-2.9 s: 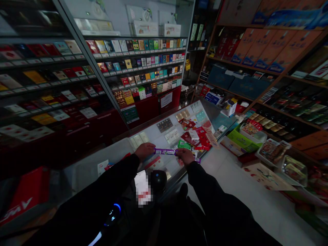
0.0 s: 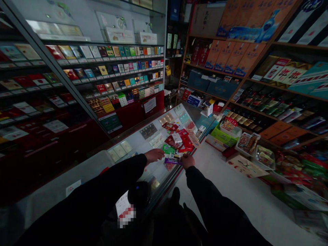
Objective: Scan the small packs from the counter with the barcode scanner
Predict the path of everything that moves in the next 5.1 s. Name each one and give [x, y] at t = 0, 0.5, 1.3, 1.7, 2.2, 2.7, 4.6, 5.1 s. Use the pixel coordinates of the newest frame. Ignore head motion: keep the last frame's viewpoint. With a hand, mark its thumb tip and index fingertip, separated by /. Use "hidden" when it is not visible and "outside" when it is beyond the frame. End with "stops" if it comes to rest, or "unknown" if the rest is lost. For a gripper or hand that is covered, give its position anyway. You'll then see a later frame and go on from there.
black and yellow candy stick: [173, 156] [175, 154] [167, 152] [155, 155] [143, 167] [145, 170] hidden hidden
left hand: [163, 158]/[165, 155] [170, 156]/[170, 155] [161, 153]/[162, 151] [149, 156]/[149, 152] [136, 170]/[137, 165] [137, 172]/[139, 167] [80, 187]/[80, 185] [129, 163]/[129, 161]
right hand: [182, 158]/[182, 156] [179, 158]/[181, 155] [172, 152]/[172, 152] [161, 154]/[162, 153] [151, 164]/[151, 162] unknown

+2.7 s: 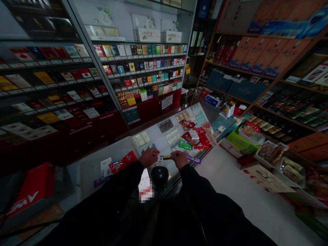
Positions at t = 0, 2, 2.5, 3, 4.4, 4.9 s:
green snack packet: [186, 145] [186, 145] [186, 145] [186, 145] [182, 145] [178, 143]
left hand: [158, 158]/[159, 154] [116, 160]/[115, 159] [153, 148]/[153, 147] [172, 148]/[174, 143] [178, 141]/[176, 142] [174, 138]/[172, 140]

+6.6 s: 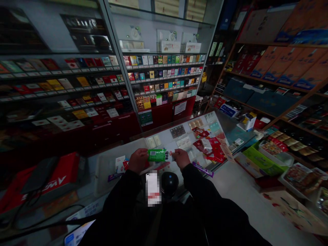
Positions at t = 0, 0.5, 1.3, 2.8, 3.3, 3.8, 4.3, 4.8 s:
purple candy stick pack: [203, 169] [203, 169] [203, 169] [184, 164] [180, 163] [176, 157] [167, 159] [164, 158]
green snack packet: [158, 155] [134, 162] hidden [130, 167] stops
left hand: [148, 155]/[148, 151] [122, 165]/[122, 162] [151, 156]/[150, 154] unknown
right hand: [172, 153]/[171, 154] [150, 155]/[149, 156] [168, 156]/[167, 156] [194, 167]/[195, 167] [188, 168]/[189, 166] unknown

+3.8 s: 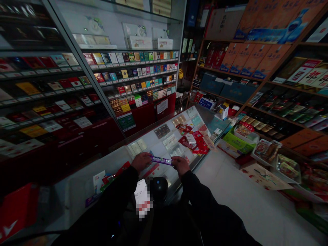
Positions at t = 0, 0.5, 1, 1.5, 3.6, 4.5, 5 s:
purple candy stick pack: [161, 161] [153, 165] [149, 165] [124, 169] hidden hidden hidden
small white packet: [191, 139] [191, 139] [191, 139] [191, 139] [189, 137] [187, 138] [177, 143]
left hand: [153, 159]/[152, 157] [141, 163]/[141, 160] [138, 165]/[138, 161] [113, 170]/[114, 167] [179, 142]/[179, 139] [186, 140]/[187, 141] [175, 142]/[176, 143]

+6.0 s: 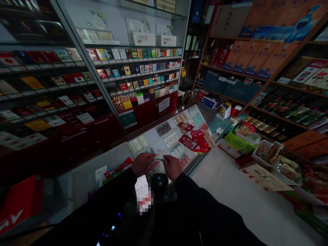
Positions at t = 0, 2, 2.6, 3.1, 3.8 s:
slim dark red packet: [185, 127] [185, 127] [185, 127] [182, 124] [180, 134]
bunch of red snack packets: [196, 142] [194, 142] [189, 145] [189, 147] [186, 152]
left hand: [154, 158]/[157, 158] [173, 150]/[173, 134] [183, 152]/[186, 145] [190, 133]/[187, 123] [188, 143]/[185, 133]

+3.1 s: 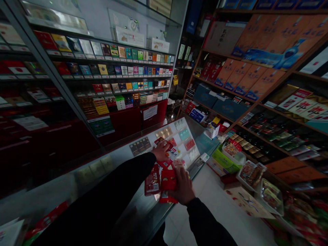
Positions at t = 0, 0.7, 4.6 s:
slim dark red packet: [163, 144] [158, 157] [146, 172]
bunch of red snack packets: [166, 181] [161, 189] [125, 241]
left hand: [170, 160]/[169, 145] [165, 175]/[165, 159] [63, 230]/[84, 217]
right hand: [169, 190]/[177, 168] [166, 195]/[170, 172] [89, 211]/[99, 181]

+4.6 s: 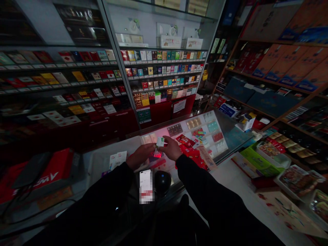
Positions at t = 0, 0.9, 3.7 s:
small white and green box: [160, 142] [132, 142] [134, 142]
slim dark red packet: [185, 141] [185, 141] [167, 140]
left hand: [157, 146]/[160, 147] [127, 140]/[132, 141] [164, 141]/[163, 139]
right hand: [159, 149]/[161, 136] [134, 148]/[132, 139] [174, 139]/[173, 141]

